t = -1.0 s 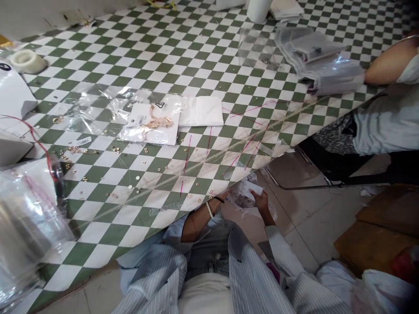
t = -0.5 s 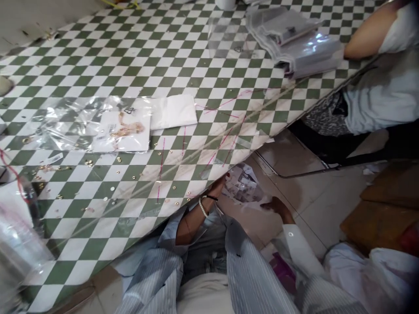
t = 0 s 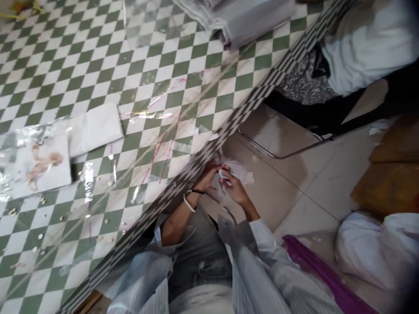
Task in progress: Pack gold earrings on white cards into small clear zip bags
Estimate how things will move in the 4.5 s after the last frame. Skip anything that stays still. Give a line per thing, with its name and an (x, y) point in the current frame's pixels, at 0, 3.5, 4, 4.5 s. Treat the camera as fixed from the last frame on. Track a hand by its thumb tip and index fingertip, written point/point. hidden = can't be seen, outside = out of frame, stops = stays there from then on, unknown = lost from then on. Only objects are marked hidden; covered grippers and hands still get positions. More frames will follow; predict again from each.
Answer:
translucent bag of packets: (234, 174) (232, 194) (202, 191) (202, 191)
small white packet: (222, 175) (239, 177) hidden hidden
left hand: (226, 159)/(228, 161) (216, 173)/(216, 171) unknown
right hand: (224, 174)/(225, 171) (243, 181)/(243, 182) unknown

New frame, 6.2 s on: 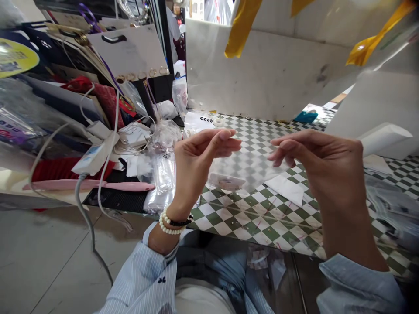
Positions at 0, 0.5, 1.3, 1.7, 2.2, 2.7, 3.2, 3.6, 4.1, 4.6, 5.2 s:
white card with gold jewelry: (227, 182) (231, 184) (233, 169) (253, 181) (253, 198) (250, 198) (257, 185) (254, 133) (246, 197) stops
crinkled clear plastic bag: (244, 163) (247, 158) (238, 136) (239, 162) (237, 183) (240, 184) (250, 175) (277, 167) (282, 168) stops
clear bag with recycling mark: hidden hidden hidden hidden hidden hidden hidden hidden hidden (164, 175) (171, 165)
left hand: (230, 127)/(235, 133) (234, 128)/(239, 130) (225, 126)/(227, 119) (223, 154)/(218, 155) (222, 172)/(225, 156) (237, 178)/(239, 174) (247, 175)/(243, 175) (243, 123)/(241, 121) (232, 161)/(233, 160) (165, 176)/(166, 170) (185, 179)/(190, 178)
right hand: (279, 140)/(275, 143) (289, 129)/(284, 136) (252, 166)/(251, 169) (259, 161)/(257, 163) (251, 171)/(248, 173) (257, 176)/(255, 177) (276, 175)/(274, 181) (299, 176)/(297, 179) (304, 166)/(314, 166) (212, 178)/(210, 171) (189, 150)/(187, 151)

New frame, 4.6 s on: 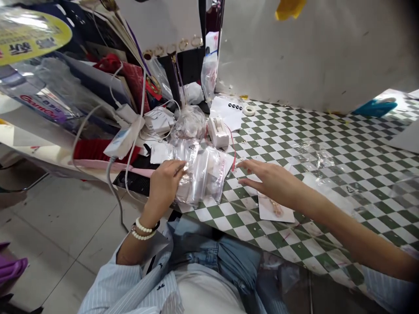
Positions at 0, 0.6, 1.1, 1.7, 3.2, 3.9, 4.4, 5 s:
white card with gold jewelry: (276, 208) (276, 208) (276, 208) (276, 208) (276, 208) (283, 204) (285, 200) (296, 179)
clear bag with recycling mark: (185, 167) (196, 160) (287, 170) (282, 197) (245, 233) (238, 208) (240, 204) (229, 205)
left hand: (187, 169)/(188, 162) (210, 178)/(216, 178) (246, 181)/(232, 156) (280, 186)/(280, 177) (261, 171)/(256, 179) (247, 181)/(243, 187) (244, 178)/(233, 176) (249, 184)/(234, 196)
right hand: (239, 179)/(236, 169) (220, 146)/(212, 144) (295, 182)/(293, 182) (326, 221)/(305, 172) (287, 182)/(280, 191) (280, 206)/(279, 195) (300, 199)/(287, 206) (308, 190)/(307, 168)

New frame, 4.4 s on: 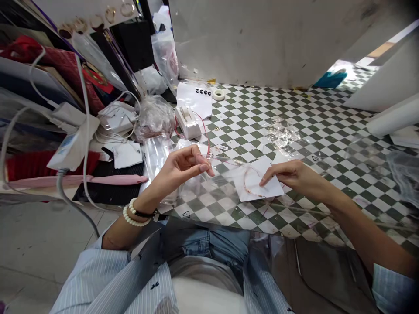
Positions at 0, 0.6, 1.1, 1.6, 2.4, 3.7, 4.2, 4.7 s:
white card with gold jewelry: (257, 180) (261, 158) (262, 151) (252, 141) (275, 104) (252, 175) (250, 208) (246, 208)
clear bag with recycling mark: (209, 194) (199, 197) (199, 210) (199, 199) (219, 185) (233, 189) (258, 167) (246, 155)
left hand: (210, 165)/(200, 166) (215, 172)/(204, 186) (215, 190)/(215, 200) (215, 172)/(206, 184) (199, 155)/(202, 154) (223, 141)/(215, 145) (247, 144)/(232, 111) (236, 169)/(257, 173)
right hand: (270, 176)/(260, 184) (273, 166)/(271, 145) (266, 145)/(262, 139) (260, 129)/(249, 128) (280, 100)/(280, 69) (258, 176)/(265, 167) unknown

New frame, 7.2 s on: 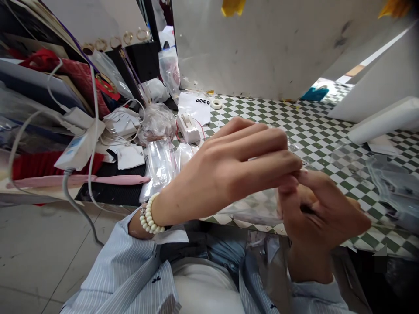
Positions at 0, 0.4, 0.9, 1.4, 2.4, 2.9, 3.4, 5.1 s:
white card with gold jewelry: hidden hidden hidden hidden hidden hidden (271, 217) (262, 204)
clear bag with recycling mark: (252, 208) (259, 220) (246, 207) (260, 212) (244, 207) (264, 192) (287, 174) (260, 190)
left hand: (342, 173)/(287, 178) (338, 176)/(301, 182) (287, 169)/(289, 179) (283, 173)/(278, 185) (275, 170)/(279, 166) (133, 99)/(147, 87) (262, 206)/(271, 161) (238, 166)/(244, 161)
right hand: (275, 183)/(273, 176) (273, 178)/(269, 175) (276, 183)/(271, 174) (268, 185)/(264, 174) (266, 182)/(258, 168) unknown

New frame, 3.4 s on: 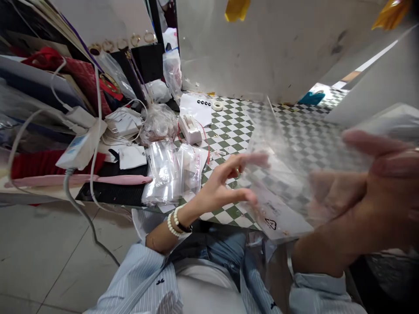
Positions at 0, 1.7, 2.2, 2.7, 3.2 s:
white card with gold jewelry: (276, 215) (267, 203) (276, 220) (279, 216) (274, 193)
clear bag with recycling mark: (291, 174) (264, 190) (272, 201) (268, 206) (266, 185)
left hand: (268, 205)/(274, 162) (244, 166)/(250, 162) (216, 169)/(227, 189) (215, 174)/(231, 199) (203, 166)/(231, 149)
right hand: (380, 148)/(335, 134) (288, 159)/(291, 156) (316, 174)/(312, 184) (316, 166)/(318, 181) (318, 152)/(315, 162)

